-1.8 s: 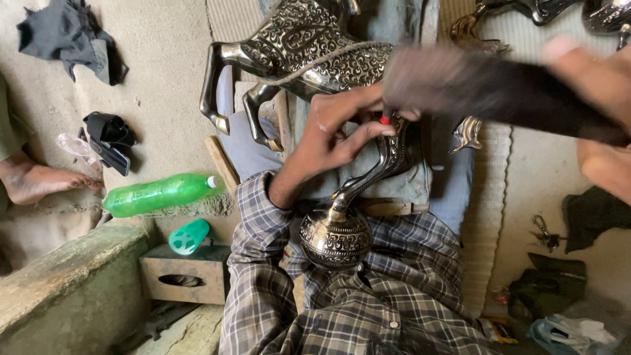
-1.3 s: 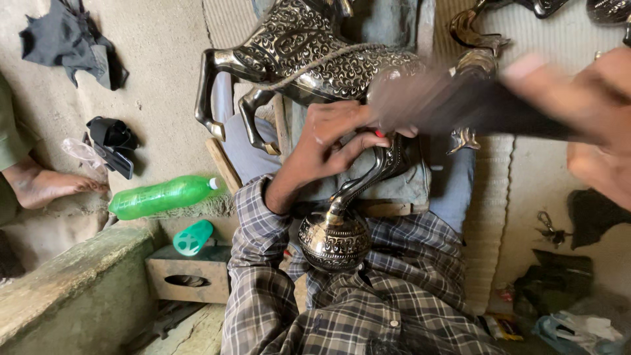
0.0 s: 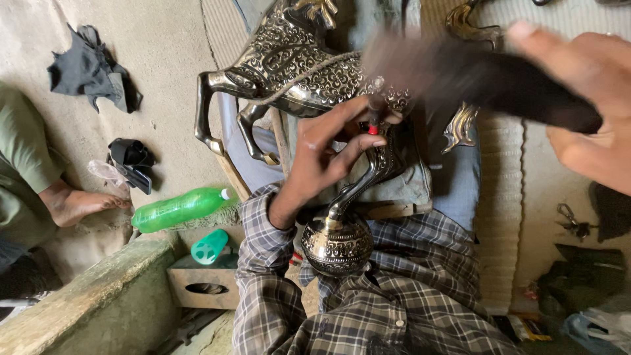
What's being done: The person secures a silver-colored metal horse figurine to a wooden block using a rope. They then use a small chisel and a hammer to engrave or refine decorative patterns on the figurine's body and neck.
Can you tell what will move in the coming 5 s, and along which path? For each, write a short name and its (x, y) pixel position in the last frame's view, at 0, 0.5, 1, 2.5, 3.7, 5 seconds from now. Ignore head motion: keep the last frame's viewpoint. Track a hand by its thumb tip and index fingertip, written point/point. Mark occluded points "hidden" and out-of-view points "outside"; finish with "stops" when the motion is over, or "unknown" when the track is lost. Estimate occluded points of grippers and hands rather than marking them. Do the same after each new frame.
small chisel with red band: (374, 125) (375, 131) (380, 136) (389, 140) (393, 158) (403, 169)
dark wooden mallet: (483, 79) (495, 60) (480, 96) (523, 93) (486, 140) (578, 152)
left hand: (380, 143)/(378, 100) (384, 149)/(383, 102) (385, 151)/(391, 109) (384, 157)/(399, 116) (375, 157)/(405, 140) (384, 166)/(419, 154)
right hand: (566, 117)/(503, 78) (553, 123)/(510, 52) (562, 124)/(524, 61) (560, 150)/(527, 97) (534, 164)/(539, 125) (519, 191)/(525, 175)

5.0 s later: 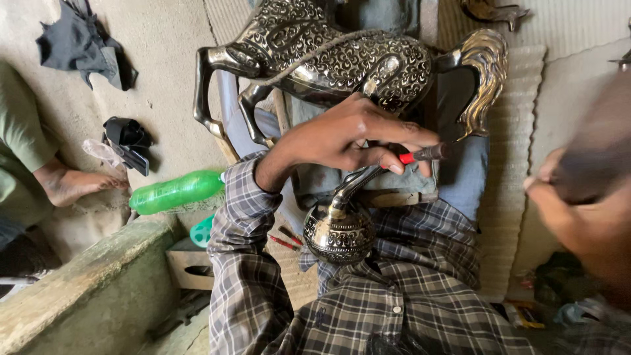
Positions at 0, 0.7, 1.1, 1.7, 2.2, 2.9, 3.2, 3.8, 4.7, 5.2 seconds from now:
small chisel with red band: (411, 157) (411, 152) (414, 154) (415, 157) (414, 158) (409, 167) (408, 165) (400, 169) (397, 174) (395, 178)
dark wooden mallet: (596, 143) (571, 157) (535, 159) (534, 158) (560, 157) (586, 150) (515, 165) (498, 171) (570, 162) (563, 170)
left hand: (391, 153)/(430, 141) (406, 159)/(439, 128) (398, 151)/(439, 136) (400, 161)/(442, 139) (398, 162)/(438, 144) (394, 169)/(431, 153) (396, 173)/(433, 151) (393, 179)/(425, 152) (388, 185)/(422, 162) (384, 186)/(420, 163)
right hand: (530, 182)/(537, 166) (494, 192)/(526, 182) (527, 202)/(567, 191) (523, 195)/(567, 155) (514, 197)/(550, 152) (515, 197)/(554, 163) (516, 196)/(553, 168) (509, 198)/(561, 166) (510, 196)/(537, 173) (511, 199)/(551, 171)

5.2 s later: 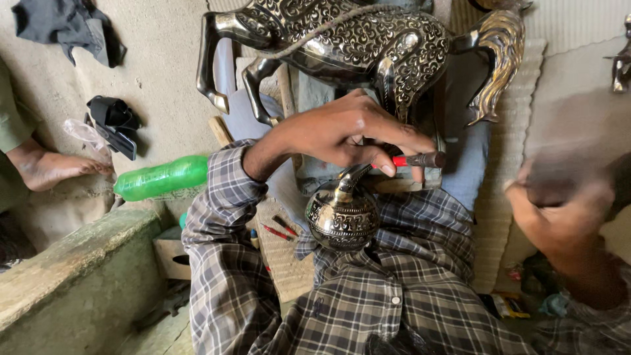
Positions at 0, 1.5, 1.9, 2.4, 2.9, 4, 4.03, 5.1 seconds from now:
small chisel with red band: (404, 161) (401, 164) (402, 167) (400, 171) (398, 169) (392, 166) (392, 167) (377, 176)
dark wooden mallet: (567, 158) (567, 156) (571, 155) (576, 167) (571, 163) (604, 184) (591, 167) (549, 162)
left hand: (392, 169)/(432, 145) (388, 178)/(430, 147) (387, 177)/(428, 152) (387, 180)/(431, 156) (385, 179)/(425, 156) (382, 184)/(422, 154) (381, 185)/(420, 157) (368, 190)/(390, 165)
right hand: (512, 187)/(557, 158) (505, 186)/(525, 167) (506, 187)/(547, 150) (506, 184)/(539, 158) (505, 186)/(537, 165) (538, 188)/(558, 180) (537, 191)/(559, 176) (619, 206)/(626, 187)

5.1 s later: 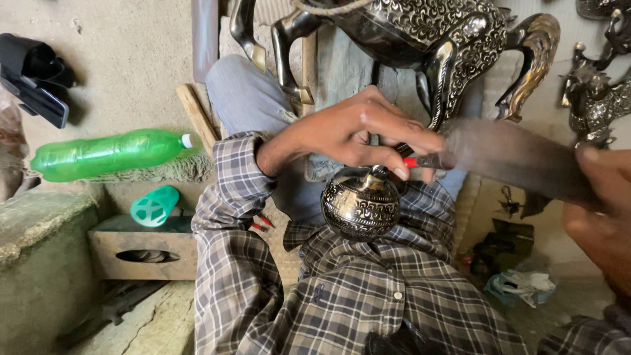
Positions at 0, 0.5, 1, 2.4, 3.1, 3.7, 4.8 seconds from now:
small chisel with red band: (415, 163) (417, 166) (408, 162) (401, 135) (398, 139) (395, 138) (403, 147)
dark wooden mallet: (523, 161) (531, 165) (513, 159) (496, 89) (469, 96) (465, 98) (509, 77)
left hand: (400, 177)/(435, 151) (402, 180)/(437, 155) (402, 171)/(428, 147) (401, 142)/(408, 102) (392, 148)/(401, 122) (392, 148)/(402, 113) (397, 157)/(411, 125)
right hand: (576, 200)/(583, 184) (571, 196)/(577, 189) (556, 189)/(564, 166) (527, 122)/(564, 69) (516, 140)/(505, 89) (511, 139)/(502, 83) (519, 134)/(506, 74)

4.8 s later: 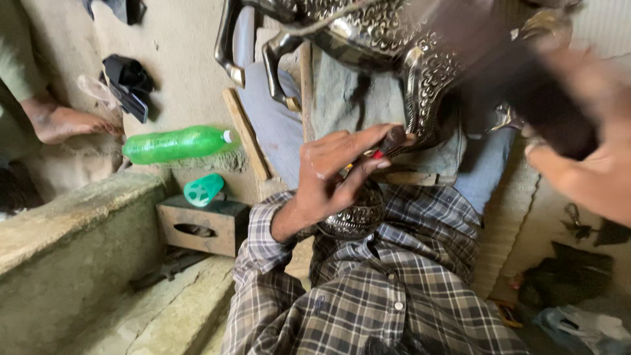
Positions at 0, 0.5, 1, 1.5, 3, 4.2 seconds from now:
small chisel with red band: (382, 152) (380, 156) (376, 164) (291, 158) (447, 12) (432, 37)
dark wooden mallet: (513, 79) (570, 80) (476, 141) (630, 129) outside (587, 36)
left hand: (380, 162)/(385, 131) (379, 163)/(389, 134) (380, 172)/(389, 149) (303, 167)/(294, 140) (453, 46)/outside (425, 56)/outside
right hand: (530, 143)/(506, 76) (549, 157)/(531, 95) (562, 157)/(520, 123) (557, 167)/(571, 168) (584, 133)/(603, 148) (616, 81)/outside

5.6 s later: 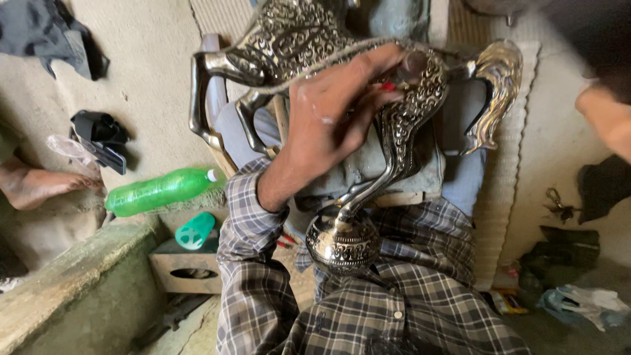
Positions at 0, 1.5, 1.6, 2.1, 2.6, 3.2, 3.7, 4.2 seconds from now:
small chisel with red band: (392, 84) (382, 92) (376, 96) (383, 100) (389, 104) (396, 122) (403, 94) (401, 102)
dark wooden mallet: (592, 35) (537, 47) (488, 57) (517, 55) (533, 71) (509, 112) (585, 157) (586, 181)
left hand: (383, 88)/(396, 50) (375, 94)/(380, 74) (376, 95)/(380, 77) (372, 102)/(379, 89) (366, 107)/(379, 92) (366, 113)/(383, 108) (386, 99)/(409, 75) (371, 101)/(407, 89)
right hand: (553, 94)/(570, 89) (549, 110)/(563, 101) (549, 112)/(563, 102) (549, 116)/(561, 105) (552, 118)/(564, 106) (549, 125)/(559, 111) (539, 181)/(548, 163) (554, 188)/(567, 176)

